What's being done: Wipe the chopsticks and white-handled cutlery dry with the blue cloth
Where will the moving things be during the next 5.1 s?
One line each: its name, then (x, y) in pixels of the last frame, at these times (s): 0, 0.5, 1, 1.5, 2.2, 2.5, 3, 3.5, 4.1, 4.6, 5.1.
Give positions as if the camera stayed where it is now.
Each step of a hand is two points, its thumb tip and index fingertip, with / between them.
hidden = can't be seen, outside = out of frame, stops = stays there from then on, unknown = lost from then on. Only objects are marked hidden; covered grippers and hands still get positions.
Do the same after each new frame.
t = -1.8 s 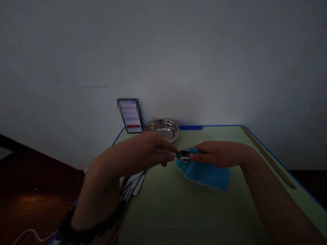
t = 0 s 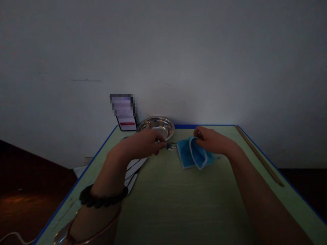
blue cloth: (197, 154) (203, 155) (195, 156) (193, 154) (196, 158) (197, 159) (195, 154) (195, 154) (194, 152) (195, 153) (197, 154)
white-handled fork: (168, 146) (165, 136) (165, 139) (165, 140) (163, 140) (163, 140) (164, 140) (164, 141) (163, 141) (163, 142) (166, 143)
left hand: (169, 144)/(165, 151) (163, 137)/(162, 136) (164, 140)/(164, 143) (164, 141)/(164, 145) (163, 140)/(162, 143) (164, 141)/(162, 145) (163, 141)/(162, 145) (164, 141)/(163, 146) (164, 141)/(162, 145) (163, 141)/(162, 145) (166, 142)/(164, 147)
right hand: (198, 140)/(194, 137) (209, 132)/(200, 135) (191, 156)/(191, 151) (187, 164)/(188, 158) (193, 154)/(192, 154) (196, 163)/(194, 162) (194, 161)/(192, 161) (201, 167)/(198, 165) (192, 152)/(189, 151) (196, 169)/(194, 163) (196, 149)/(195, 138)

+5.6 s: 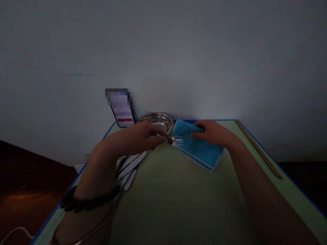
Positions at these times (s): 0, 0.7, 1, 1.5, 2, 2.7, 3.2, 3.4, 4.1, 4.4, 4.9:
blue cloth: (198, 146) (200, 149) (200, 136) (202, 150) (195, 158) (204, 155) (204, 159) (201, 156) (202, 158) (201, 158) (201, 156)
white-handled fork: (169, 140) (172, 146) (162, 127) (173, 141) (168, 142) (175, 135) (175, 137) stops
left hand: (167, 139)/(168, 143) (171, 145)/(172, 149) (162, 134)/(164, 134) (173, 148)/(162, 159) (174, 147)/(169, 154) (183, 137)/(180, 139) (175, 138)/(173, 139) (177, 138)/(174, 140) (177, 141)/(165, 150) (177, 142)/(167, 152) (178, 141)/(165, 153)
right hand: (192, 135)/(192, 131) (189, 131)/(189, 129) (197, 117)/(198, 119) (187, 127)/(188, 127) (180, 140)/(176, 146) (184, 140)/(187, 145) (190, 146)/(180, 141) (185, 142)/(180, 141) (183, 143)/(183, 146) (183, 142)/(183, 146) (184, 141)/(183, 143)

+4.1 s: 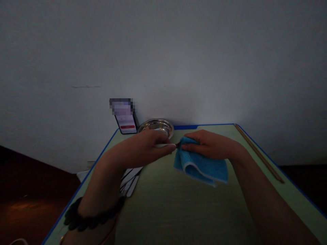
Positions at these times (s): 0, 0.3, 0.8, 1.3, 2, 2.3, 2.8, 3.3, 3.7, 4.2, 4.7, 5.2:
blue cloth: (201, 163) (200, 163) (200, 161) (207, 158) (201, 157) (202, 159) (214, 150) (193, 168) (202, 160) (183, 159) (191, 162) (193, 168)
white-handled fork: (174, 146) (174, 146) (175, 145) (172, 144) (170, 146) (171, 147) (165, 147) (173, 155) (178, 161) (184, 147) (180, 156) (171, 152)
left hand: (176, 148)/(166, 156) (177, 148)/(168, 157) (178, 147)/(166, 159) (171, 147)/(163, 158) (170, 149)/(162, 160) (172, 150)/(162, 160) (167, 149)/(158, 162) (179, 158)/(169, 173) (179, 169)/(181, 180) (185, 164)/(190, 163) (185, 165)/(188, 166) (177, 160)/(179, 161)
right hand: (183, 149)/(183, 152) (183, 148)/(183, 151) (183, 147)/(183, 149) (193, 145)/(190, 146) (192, 143)/(200, 149) (189, 146)/(193, 150) (199, 134)/(204, 139) (190, 147)/(193, 156) (211, 145)/(201, 150) (194, 143)/(186, 150) (194, 143)/(183, 153) (192, 160)/(197, 159)

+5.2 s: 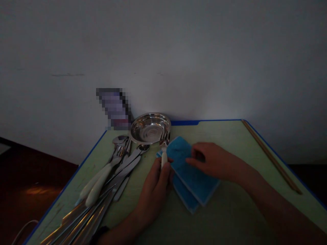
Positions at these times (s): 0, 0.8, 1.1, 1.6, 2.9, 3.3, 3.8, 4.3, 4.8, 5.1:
blue cloth: (190, 173) (182, 177) (190, 175) (194, 172) (194, 169) (196, 169) (195, 170) (192, 163) stops
white-handled fork: (165, 154) (156, 154) (154, 154) (161, 157) (159, 156) (162, 157) stops
left hand: (171, 164)/(174, 164) (162, 159)/(166, 160) (160, 159)/(165, 160) (164, 161)/(170, 163) (162, 162)/(169, 165) (164, 163)/(171, 167) stops
right hand: (190, 164)/(195, 162) (189, 176)/(196, 180) (203, 155)/(211, 162) (201, 159)/(206, 163) (195, 154)/(199, 147) (203, 153)/(203, 152) (189, 160)/(189, 151) (189, 186)/(194, 185) (186, 186)/(194, 187) (183, 182)/(195, 187)

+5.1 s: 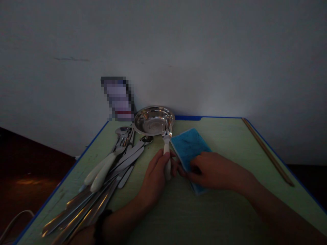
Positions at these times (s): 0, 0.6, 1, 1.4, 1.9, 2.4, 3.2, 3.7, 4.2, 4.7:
blue cloth: (194, 154) (201, 160) (199, 168) (201, 163) (197, 169) (189, 171) (201, 177) (201, 179) (200, 176) (201, 174)
white-handled fork: (167, 148) (167, 147) (174, 151) (179, 154) (186, 161) (202, 154) (188, 163) (188, 163) (187, 162) (191, 166)
left hand: (170, 153)/(175, 157) (169, 154)/(175, 157) (175, 156)/(183, 163) (182, 160)/(188, 168) (189, 168)/(191, 180) (195, 183)/(195, 190) (188, 170)/(193, 179) (189, 171)/(195, 164) (190, 170)/(193, 167) (193, 171)/(197, 171)
right hand: (186, 171)/(198, 176) (201, 150)/(206, 149) (196, 153)/(199, 147) (198, 140)/(194, 138) (200, 163)/(191, 153) (197, 165)/(194, 159) (205, 169)/(194, 157) (204, 160)/(194, 158) (209, 171)/(194, 159) (208, 163)/(197, 152)

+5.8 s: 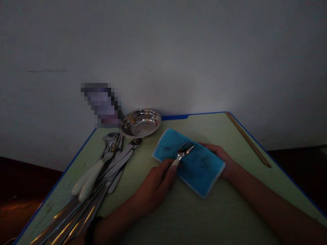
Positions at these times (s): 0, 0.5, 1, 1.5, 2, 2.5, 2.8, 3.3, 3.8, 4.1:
blue cloth: (190, 162) (187, 164) (181, 165) (179, 167) (180, 167) (181, 169) (181, 169) (180, 169) stops
white-handled fork: (177, 161) (176, 161) (181, 153) (179, 155) (181, 155) (178, 163) (171, 173) (171, 175) (170, 177) (170, 178)
left hand: (177, 167)/(182, 170) (177, 168)/(182, 170) (179, 169)/(181, 175) (180, 169)/(180, 176) (179, 170)/(180, 179) (179, 169)/(179, 181) (180, 181)/(182, 180) (182, 183)/(182, 185) (179, 186)/(181, 188) (180, 187)/(184, 186)
right hand: (197, 148)/(190, 145) (199, 150)/(189, 145) (185, 154)/(184, 148) (183, 158)/(182, 152) (182, 160)/(181, 160) (186, 154)/(185, 164) (185, 156)/(184, 162) (183, 159)/(184, 163) stops

